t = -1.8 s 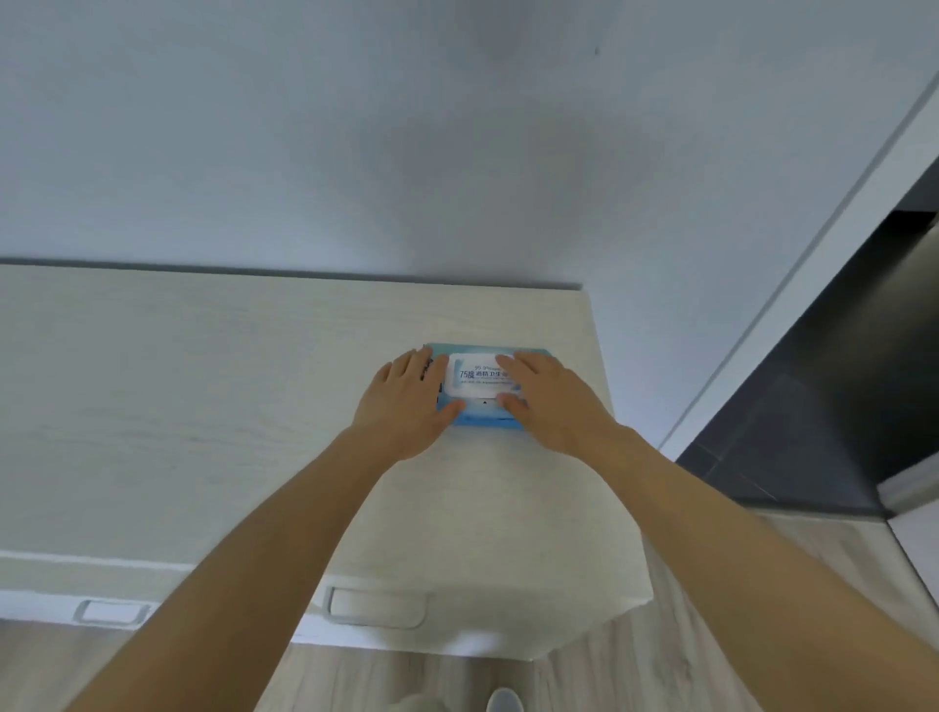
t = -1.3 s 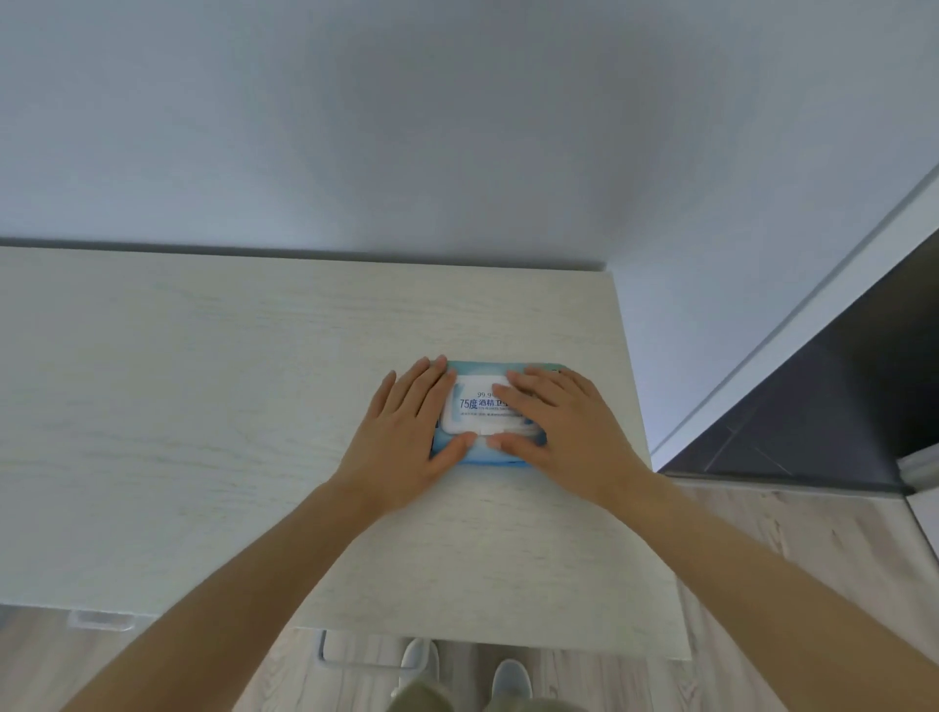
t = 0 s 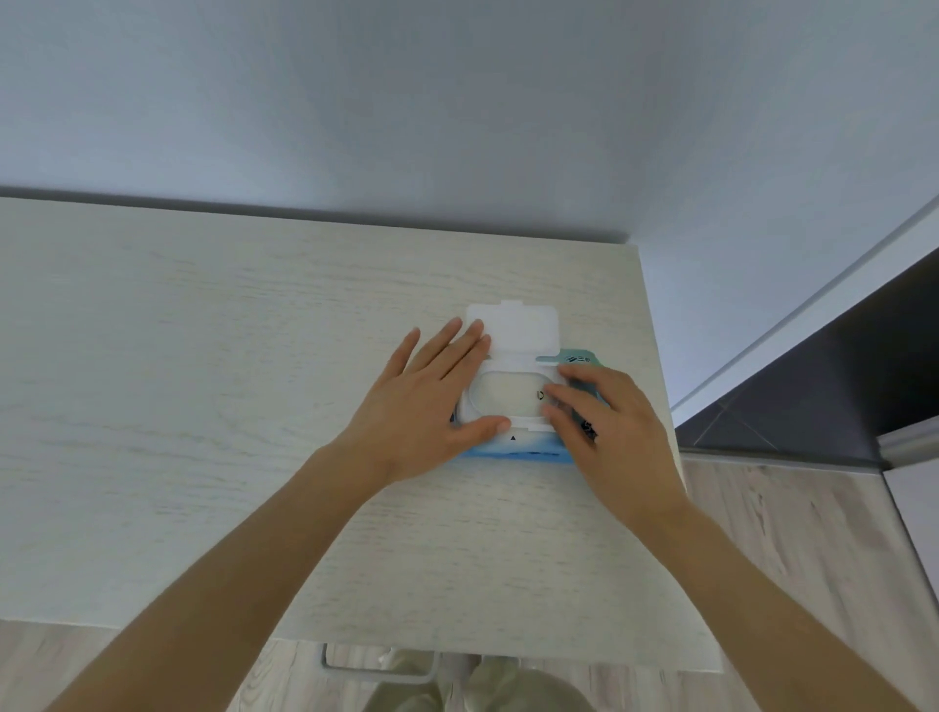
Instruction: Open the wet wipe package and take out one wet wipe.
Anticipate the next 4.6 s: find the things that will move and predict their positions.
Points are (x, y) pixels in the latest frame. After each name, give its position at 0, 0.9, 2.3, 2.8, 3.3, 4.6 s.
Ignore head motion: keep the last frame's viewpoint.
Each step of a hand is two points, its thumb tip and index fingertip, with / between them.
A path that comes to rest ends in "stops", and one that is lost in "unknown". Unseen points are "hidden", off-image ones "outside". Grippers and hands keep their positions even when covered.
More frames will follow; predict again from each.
left hand: (504, 418)/(485, 319) (507, 414)/(491, 330) (499, 418)/(487, 349) stops
right hand: (551, 410)/(553, 389) (532, 387)/(541, 401) (512, 397)/(512, 400) (512, 393)/(515, 387) (491, 391)/(483, 381) (533, 357)/(526, 351)

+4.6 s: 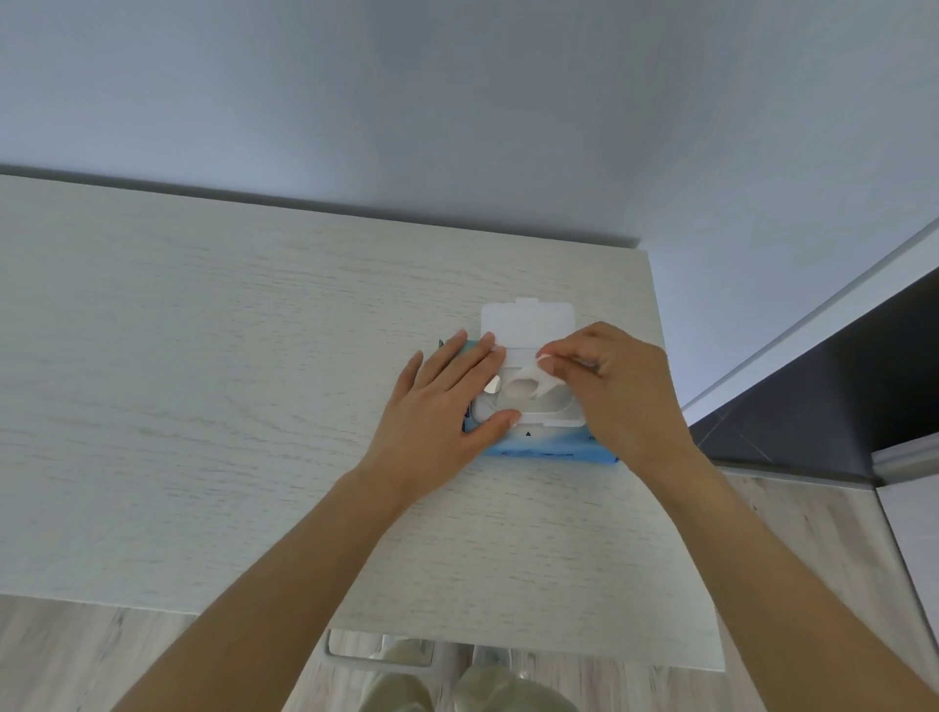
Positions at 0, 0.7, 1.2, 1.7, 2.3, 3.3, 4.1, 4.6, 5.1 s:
white wet wipe: (537, 376) (536, 376) (526, 368) (517, 390) (539, 383) (606, 374) (616, 394) (544, 476) outside
left hand: (513, 412)/(498, 338) (513, 412)/(498, 338) (515, 412)/(498, 339) (513, 412)/(497, 341) (514, 416)/(500, 342) (541, 324)/(501, 242) (524, 442)/(515, 397) (481, 526)/(457, 458) outside/(327, 622)
right hand: (546, 354)/(539, 347) (556, 352)/(546, 350) (530, 335)/(518, 336) (528, 398)/(535, 373) (556, 344)/(551, 357) (574, 359)/(572, 341) (592, 379)/(604, 383) (543, 436)/(523, 446) outside

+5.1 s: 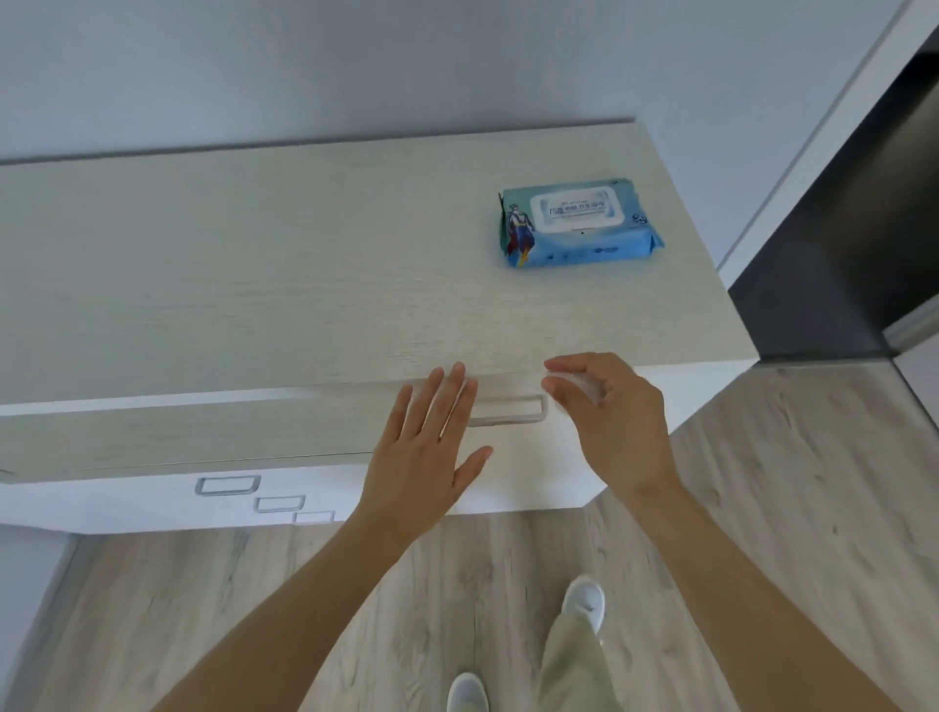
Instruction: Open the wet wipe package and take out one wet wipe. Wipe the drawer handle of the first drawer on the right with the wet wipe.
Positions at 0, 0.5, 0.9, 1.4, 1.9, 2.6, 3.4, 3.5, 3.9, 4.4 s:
white wet wipe: (582, 386) (588, 415) (568, 424) (550, 429) (556, 419) (559, 428) (554, 434) (553, 435) (552, 434) (546, 432)
left hand: (484, 439)/(462, 380) (469, 426)/(435, 378) (484, 407)/(437, 378) (478, 398)/(424, 372) stops
right hand: (544, 376)/(547, 364) (546, 407)/(557, 405) (555, 417)/(567, 414) (555, 421)/(553, 423) (540, 413)/(547, 395) (548, 420)/(566, 411) (539, 422)/(557, 418) (540, 422)/(557, 419) (541, 423)/(549, 422) (531, 422)/(540, 417)

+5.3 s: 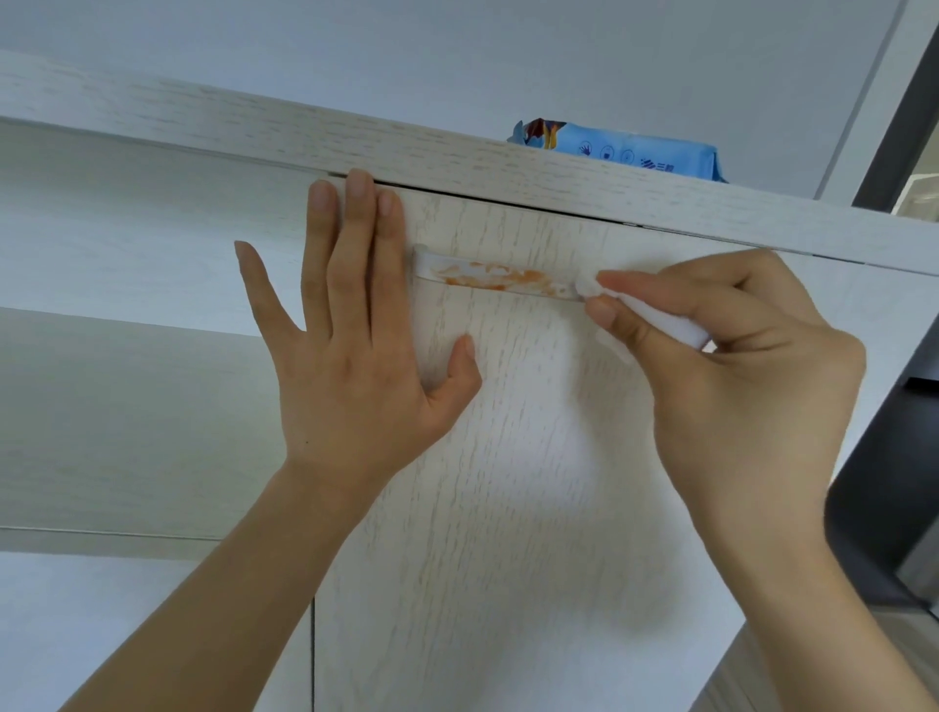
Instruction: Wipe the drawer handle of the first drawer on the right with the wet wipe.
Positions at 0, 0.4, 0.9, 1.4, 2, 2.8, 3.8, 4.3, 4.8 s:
white wet wipe: (648, 314) (631, 306) (624, 311) (602, 302) (601, 310) (590, 317) (572, 314) (535, 307) (549, 310)
left hand: (458, 309)/(364, 189) (456, 310)/(366, 190) (456, 310)/(366, 190) (454, 312)/(367, 190) (454, 313)/(367, 190) (456, 313)/(368, 192) (455, 310)/(371, 193) (431, 313)/(370, 197) (430, 316)/(372, 199)
right hand: (587, 290)/(628, 230) (573, 286)/(616, 220) (566, 285)/(611, 225) (556, 279)/(601, 215) (558, 288)/(577, 238) (558, 293)/(577, 255) (539, 300)/(567, 244) (508, 293)/(529, 241) (514, 290)/(546, 231)

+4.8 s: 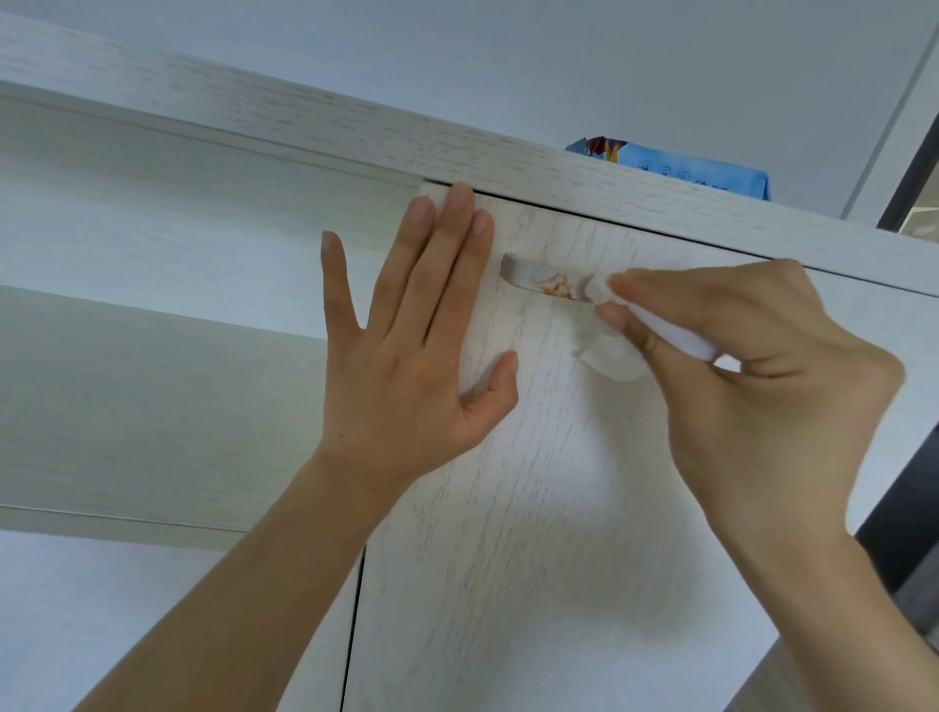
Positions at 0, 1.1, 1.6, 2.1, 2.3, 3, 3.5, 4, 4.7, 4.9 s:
white wet wipe: (648, 326) (597, 315) (586, 314) (574, 313) (629, 322) (635, 279) (567, 301) (530, 274) (654, 319) (687, 324)
left hand: (503, 324)/(462, 208) (498, 326)/(459, 217) (499, 327)/(456, 219) (494, 327)/(453, 218) (493, 332)/(452, 218) (490, 328)/(453, 218) (490, 330)/(453, 220) (493, 328)/(452, 222) stops
right hand: (612, 304)/(654, 249) (560, 293)/(574, 254) unknown

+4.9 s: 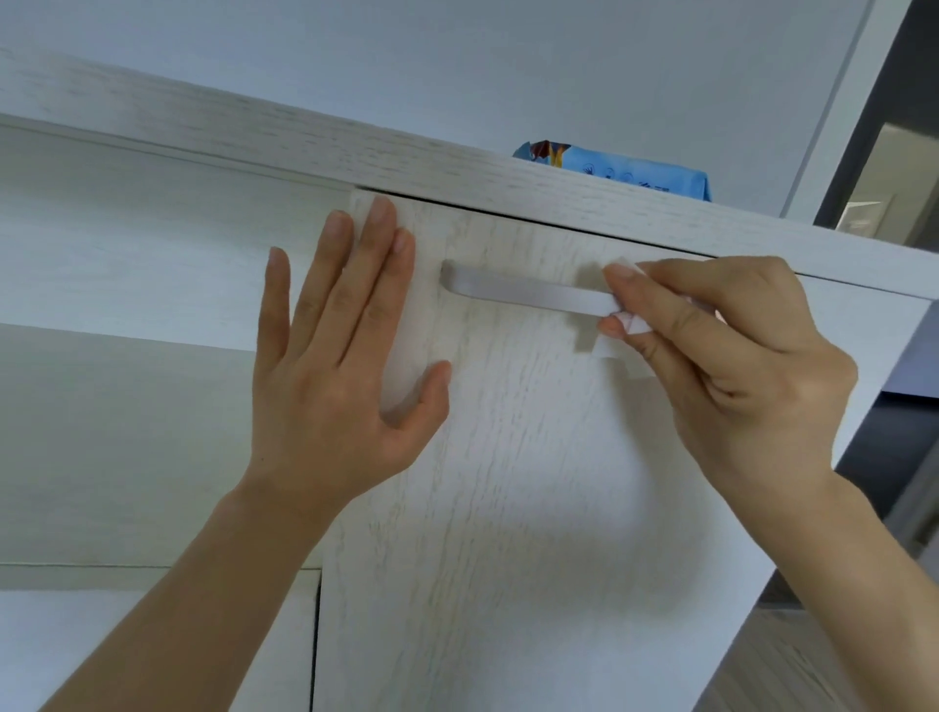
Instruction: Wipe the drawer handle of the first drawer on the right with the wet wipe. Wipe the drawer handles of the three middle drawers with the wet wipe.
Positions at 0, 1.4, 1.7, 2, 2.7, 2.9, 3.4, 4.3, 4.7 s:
white wet wipe: (629, 321) (750, 99) outside hidden outside outside outside outside outside
left hand: (437, 336)/(379, 226) (334, 227)/(332, 102) outside unknown
right hand: (623, 302)/(637, 259) (689, 81)/(676, 94) outside unknown

